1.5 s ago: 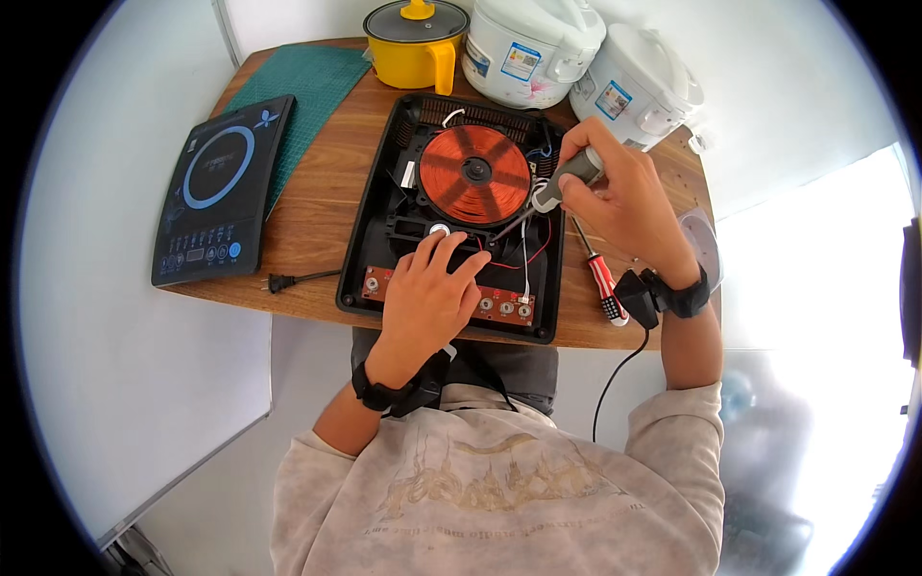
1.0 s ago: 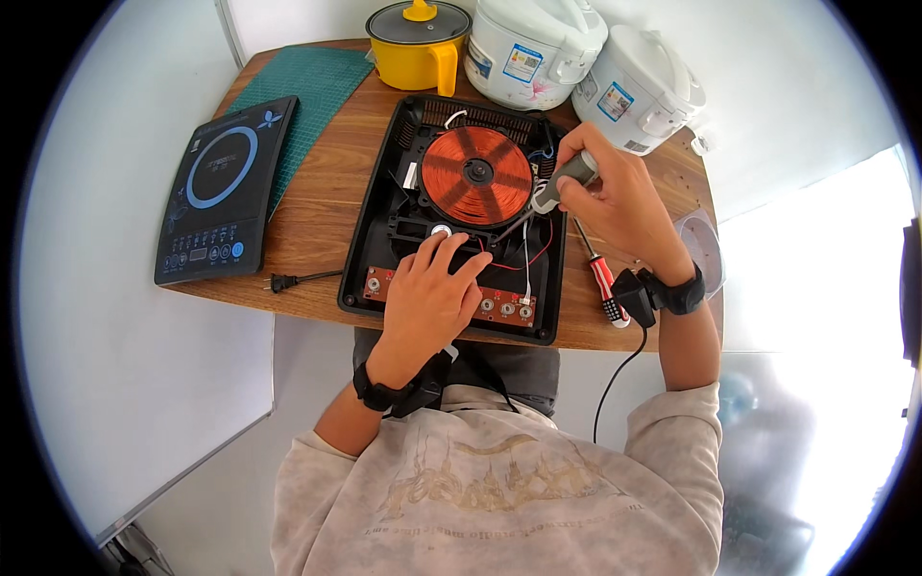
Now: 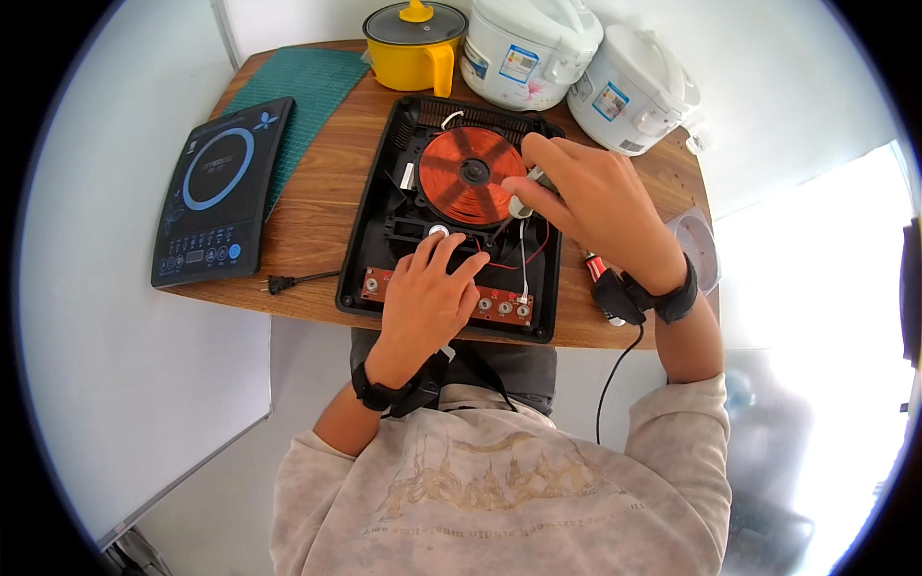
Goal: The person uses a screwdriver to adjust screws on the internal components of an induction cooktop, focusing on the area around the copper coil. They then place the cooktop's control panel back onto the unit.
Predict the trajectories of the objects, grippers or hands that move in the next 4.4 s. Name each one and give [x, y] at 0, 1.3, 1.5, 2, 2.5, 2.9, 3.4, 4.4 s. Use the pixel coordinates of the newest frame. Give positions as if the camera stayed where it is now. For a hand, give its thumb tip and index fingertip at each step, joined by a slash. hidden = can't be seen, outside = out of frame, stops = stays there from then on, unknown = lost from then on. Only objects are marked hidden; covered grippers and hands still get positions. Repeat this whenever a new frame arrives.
gray-handled screwdriver: [521, 206] [508, 205] [521, 205] [514, 203] [516, 207] [521, 214] [556, 213] [565, 232]
right hand: [516, 191]/[536, 167] [505, 191]/[523, 155] [512, 171]/[553, 153] [522, 173]/[528, 144] [538, 188]/[534, 160] [525, 181]/[552, 178] [572, 200]/[589, 187] [598, 244]/[592, 223]

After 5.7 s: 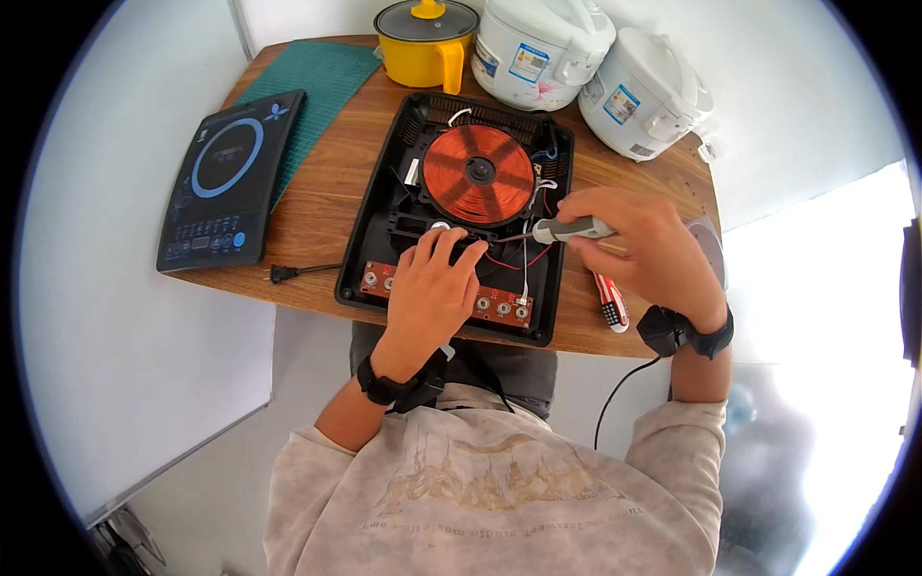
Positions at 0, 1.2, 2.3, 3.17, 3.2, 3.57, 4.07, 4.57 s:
gray-handled screwdriver: [546, 230] [515, 226] [537, 206] [582, 236] [579, 239] [574, 241] stops
right hand: [580, 240]/[574, 215] [537, 236]/[522, 214] [553, 192]/[576, 174] [598, 246]/[603, 224] [597, 248]/[601, 227] [594, 251]/[595, 233] [589, 253]/[590, 234] [590, 252]/[587, 230]

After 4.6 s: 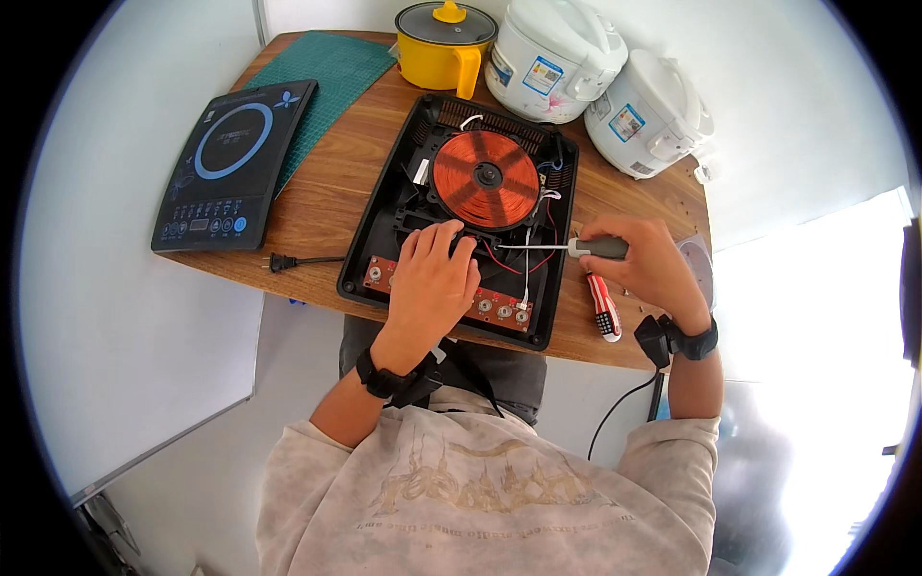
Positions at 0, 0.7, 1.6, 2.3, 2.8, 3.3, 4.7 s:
gray-handled screwdriver: [572, 248] [572, 228] [549, 199] [553, 241] [570, 242] [569, 231] [564, 241]
right hand: [592, 261]/[590, 240] [601, 241]/[590, 230] [582, 198]/[562, 192] [573, 250]/[577, 239] [583, 249]/[587, 235] [592, 244]/[580, 225] [570, 249]/[581, 241]

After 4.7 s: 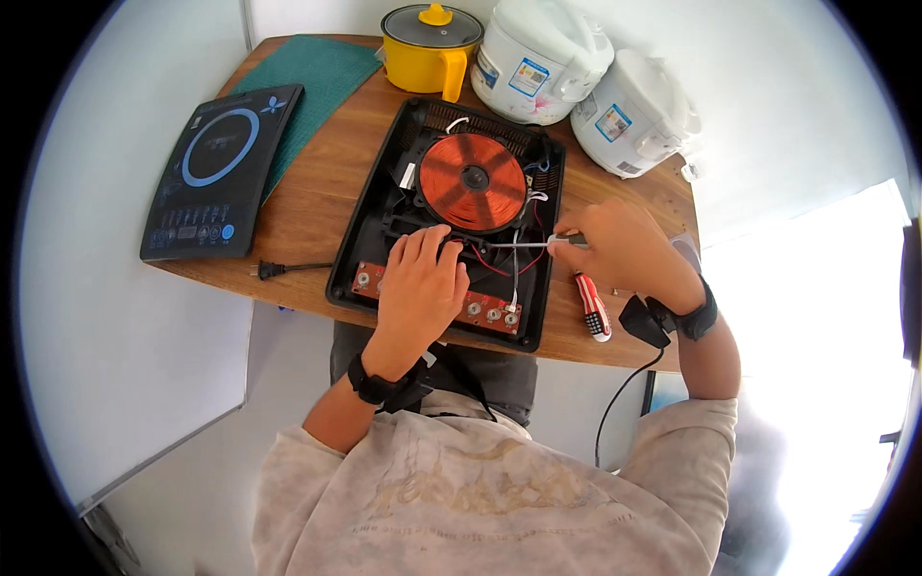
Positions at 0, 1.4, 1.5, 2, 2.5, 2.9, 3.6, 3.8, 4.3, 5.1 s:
gray-handled screwdriver: [552, 243] [548, 214] [547, 214] [540, 209] [540, 206] [523, 200] [541, 216] [547, 233] [540, 248] [549, 262]
right hand: [558, 251]/[569, 243] [575, 216]/[550, 209] [572, 216]/[548, 208] [565, 209]/[541, 203] [566, 205]/[543, 202] [549, 195]/[528, 196] [564, 215]/[555, 210] [573, 242]/[570, 234] [547, 251]/[570, 255] [546, 264]/[568, 271]

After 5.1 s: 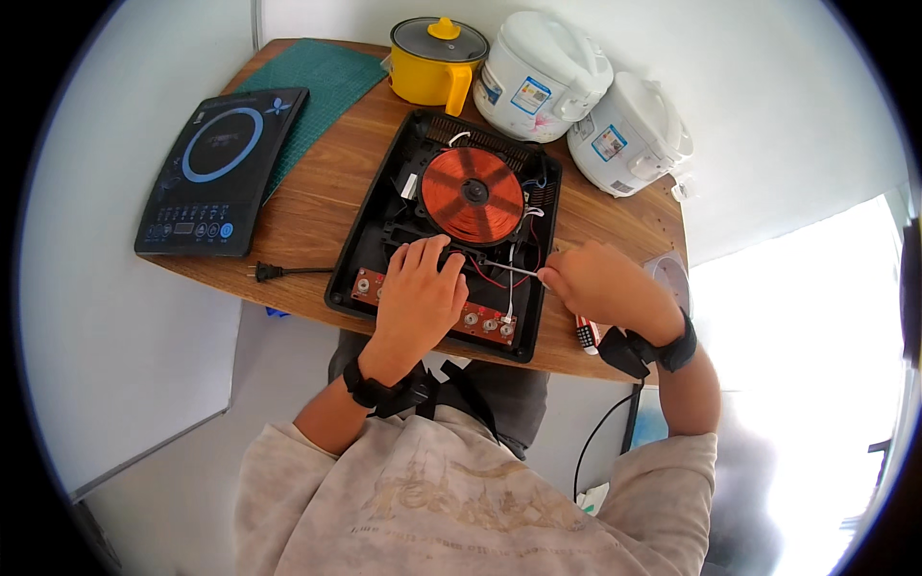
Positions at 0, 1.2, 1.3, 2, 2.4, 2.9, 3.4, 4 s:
gray-handled screwdriver: [545, 275] [566, 263] [570, 263] [556, 265] stops
right hand: [542, 276]/[563, 284] [573, 265]/[573, 266] [575, 268]/[582, 269] [568, 279]/[564, 255] stops

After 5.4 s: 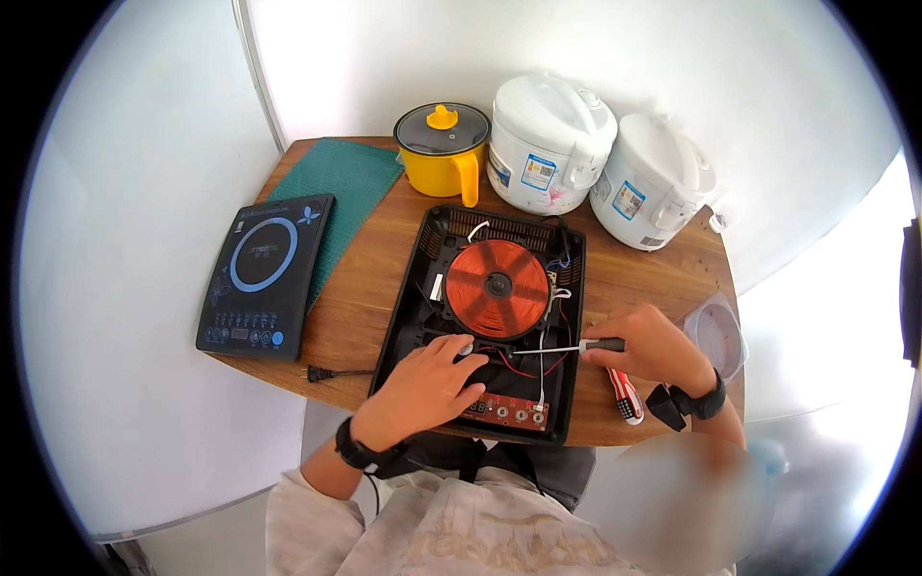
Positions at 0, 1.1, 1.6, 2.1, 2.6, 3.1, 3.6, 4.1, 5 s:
gray-handled screwdriver: [581, 346] [605, 360] [590, 359] [587, 359] [585, 357] [585, 349] [579, 349] [568, 340] [577, 358]
left hand: [477, 388]/[481, 359] [464, 369]/[471, 353] [458, 361]/[454, 355] [455, 359]/[452, 353] [454, 358]/[452, 354] [456, 356]/[454, 353] [460, 356]/[463, 353] [465, 348]/[472, 340] [459, 355]/[474, 344]
right hand: [591, 357]/[592, 339] [615, 373]/[620, 349] [602, 364]/[607, 348] [601, 363]/[605, 352] [597, 363]/[602, 350] [594, 357]/[601, 340] [587, 359]/[596, 343] [582, 344]/[576, 320] [583, 363]/[600, 358]

